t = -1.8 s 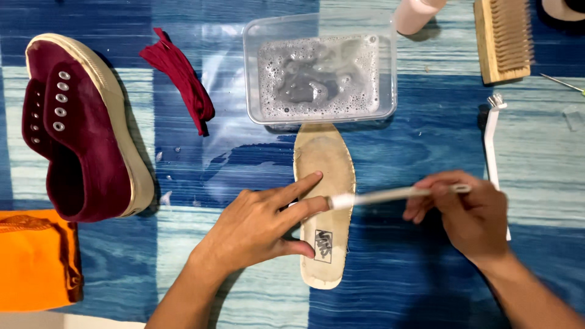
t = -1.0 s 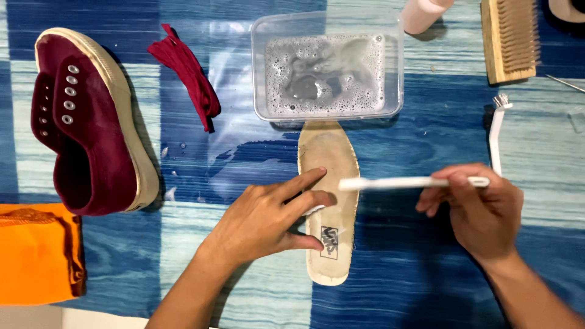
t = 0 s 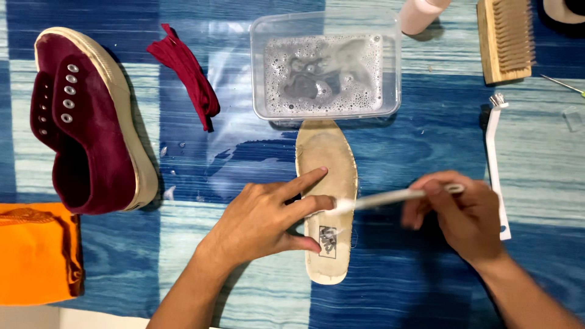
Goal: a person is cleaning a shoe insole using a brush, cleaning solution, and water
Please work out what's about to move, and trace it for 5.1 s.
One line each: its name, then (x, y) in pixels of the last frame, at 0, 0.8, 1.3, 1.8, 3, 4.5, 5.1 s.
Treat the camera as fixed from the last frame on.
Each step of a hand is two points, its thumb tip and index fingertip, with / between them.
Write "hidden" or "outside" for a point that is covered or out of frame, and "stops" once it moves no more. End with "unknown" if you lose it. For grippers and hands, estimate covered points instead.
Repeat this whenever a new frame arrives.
white toothbrush: (395, 196) (393, 193) (392, 205) (390, 221) (397, 201) (380, 198) (389, 207)
small white sponge: (314, 214) (305, 217) hidden hidden hidden (310, 218) (307, 225)
left hand: (324, 251)/(327, 203) (305, 260)/(319, 228) (309, 272)/(323, 224) (308, 267)/(320, 227) (311, 267)/(320, 224) (306, 267)/(319, 214) (319, 257)/(324, 208)
right hand: (420, 193)/(403, 202) (428, 180)/(410, 187) (419, 199)/(402, 205) (430, 189)/(415, 199) (420, 191)/(406, 201) (404, 196)/(390, 206) (422, 192)/(406, 200)

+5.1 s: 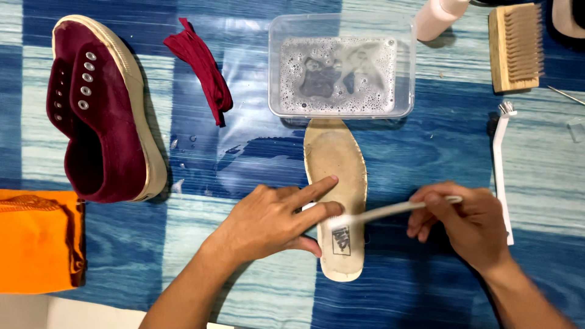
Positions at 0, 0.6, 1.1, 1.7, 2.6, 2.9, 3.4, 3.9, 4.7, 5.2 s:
white toothbrush: (395, 209) (396, 202) (395, 203) (393, 228) (395, 213) (403, 228) (407, 226) (408, 221) (410, 202) (407, 202)
small white sponge: (314, 224) (311, 231) (316, 230) (325, 216) (327, 215) (325, 215) (325, 215) (309, 208) (340, 258) (339, 246)
left hand: (324, 256)/(332, 207) (320, 269)/(335, 238) (321, 262)/(338, 235) (329, 256)/(333, 208) (329, 253)/(330, 207) (329, 252)/(331, 206) (328, 253)/(329, 208) (330, 253)/(332, 209) (340, 290)/(364, 257) (360, 280)/(363, 242)
right hand: (429, 195)/(412, 203) (429, 190)/(414, 198) (426, 191)/(412, 199) (425, 201)/(412, 209) (428, 201)/(412, 210) (438, 197)/(421, 208) (443, 192)/(426, 205) (442, 195)/(427, 207) (449, 181)/(431, 193) (445, 182)/(428, 194)

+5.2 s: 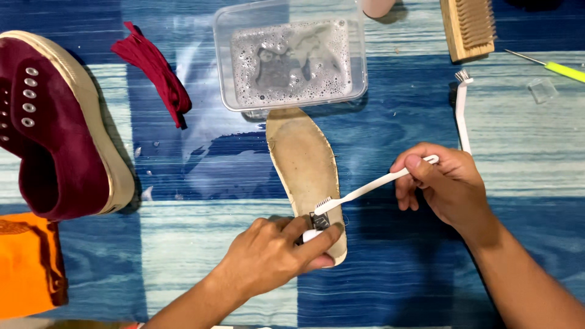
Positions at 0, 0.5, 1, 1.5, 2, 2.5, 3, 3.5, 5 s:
white toothbrush: (376, 184) (369, 206) (361, 213) (365, 209) (371, 215) (378, 212) (415, 181) (406, 180) (375, 194)
small white sponge: (312, 235) (277, 190) (277, 187) (277, 187) (276, 186) (276, 186) (280, 212) (328, 240) (303, 198)
left hand: (335, 266)/(335, 228) (299, 212)/(292, 180) (297, 209)/(288, 176) (297, 210)/(288, 177) (297, 209)/(286, 176) (298, 209)/(287, 172) (314, 232)/(310, 199) (351, 271)/(348, 242) (320, 245)/(308, 190)
right hand: (409, 159)/(395, 173) (401, 175)/(379, 187) (385, 186)/(368, 203) (388, 184)/(372, 201) (395, 182)/(381, 197) (405, 170)/(389, 189) (444, 147)/(428, 165) (445, 141)/(427, 162) (411, 167)/(392, 180)

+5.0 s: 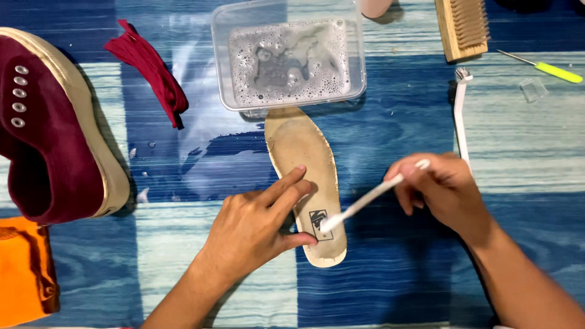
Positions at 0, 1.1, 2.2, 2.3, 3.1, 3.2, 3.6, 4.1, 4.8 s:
white toothbrush: (375, 193) (365, 208) (383, 182) (386, 203) (384, 146) (371, 155) (377, 172) stops
beige Vans insole: (312, 185) (312, 185) (318, 205) (325, 220) (330, 223) stops
small white sponge: (303, 197) (284, 192) (298, 216) (301, 228) (305, 230) (303, 229) (273, 168) (280, 162) (280, 163)
left hand: (320, 244)/(307, 190) (286, 204)/(296, 184) (295, 228)/(302, 207) (298, 237)/(305, 215) (304, 236)/(312, 222) (305, 234)/(313, 219) (302, 173)/(302, 159) (308, 165)/(306, 156) (302, 173)/(312, 155)
right hand: (409, 165)/(391, 178) (392, 181)/(377, 195) (420, 161)/(407, 168) (415, 163)/(403, 174) (419, 136)/(402, 144) (421, 137)/(401, 143) (417, 152)/(397, 162) (409, 152)/(391, 163) (409, 152)/(391, 157)

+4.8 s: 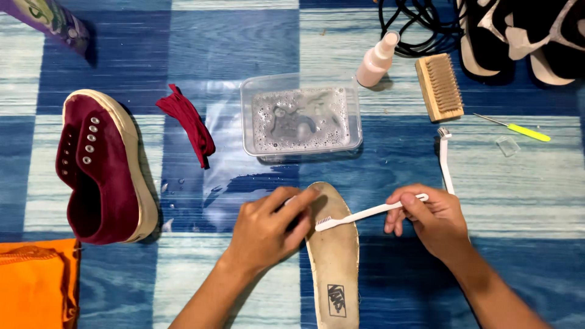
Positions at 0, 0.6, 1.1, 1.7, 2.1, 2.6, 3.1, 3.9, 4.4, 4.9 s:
white toothbrush: (372, 211) (366, 202) (371, 195) (361, 207) (368, 195) (368, 199) (363, 208) (389, 190) (392, 202) (409, 215)
small white sponge: (290, 201) (294, 209) (296, 211) (295, 211) (295, 210) (295, 209) (295, 208) (294, 210) (319, 262) (346, 320)
left hand: (308, 211)/(317, 195) (314, 247)/(303, 195) (315, 247)/(304, 197) (315, 247)/(304, 196) (315, 247)/(304, 197) (315, 246)/(304, 195) (315, 247)/(304, 195) (317, 244)/(302, 197) (319, 247)/(316, 227) (333, 321)/(366, 318)
right hand: (403, 195)/(388, 200) (388, 198)/(377, 204) (397, 192)/(385, 195) (393, 192)/(381, 195) (396, 191)/(384, 194) (399, 186)/(387, 190) (389, 192)/(377, 196) (416, 182)/(403, 190) (415, 182)/(405, 193) (432, 183)/(423, 197)

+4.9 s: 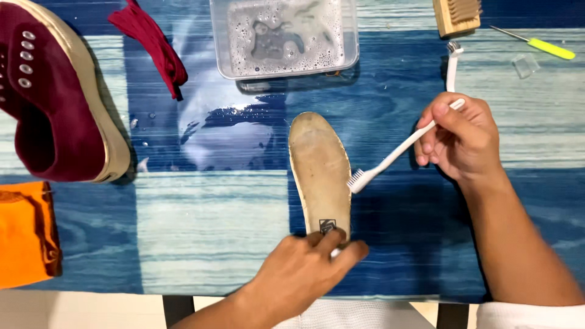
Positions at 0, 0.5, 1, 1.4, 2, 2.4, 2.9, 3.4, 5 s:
white toothbrush: (406, 144) (405, 188) (372, 186) (371, 189) (371, 189) (370, 190) (372, 191) (373, 189) (366, 162)
beige Vans insole: (323, 190) (323, 193) (323, 191) (316, 139) (313, 141) (317, 162) (318, 157) (321, 167) (319, 163)
small white sponge: (335, 252) (350, 259) (317, 76) outside outside (462, 45) (386, 88) (336, 117) hidden
left hand: (322, 254)/(356, 250) (335, 257)/(341, 250) (315, 123)/(313, 87) outside outside (407, 41)/(452, 18) (386, 52)/(412, 55) (317, 123)/(329, 110) unknown
right hand: (434, 106)/(423, 124) (433, 150)/(419, 163) (390, 162)/(380, 173) (387, 167)/(375, 178) (389, 168)/(378, 179) (388, 167)/(377, 178) (389, 169)/(381, 179) (388, 170)/(380, 178) (404, 143)/(390, 146)

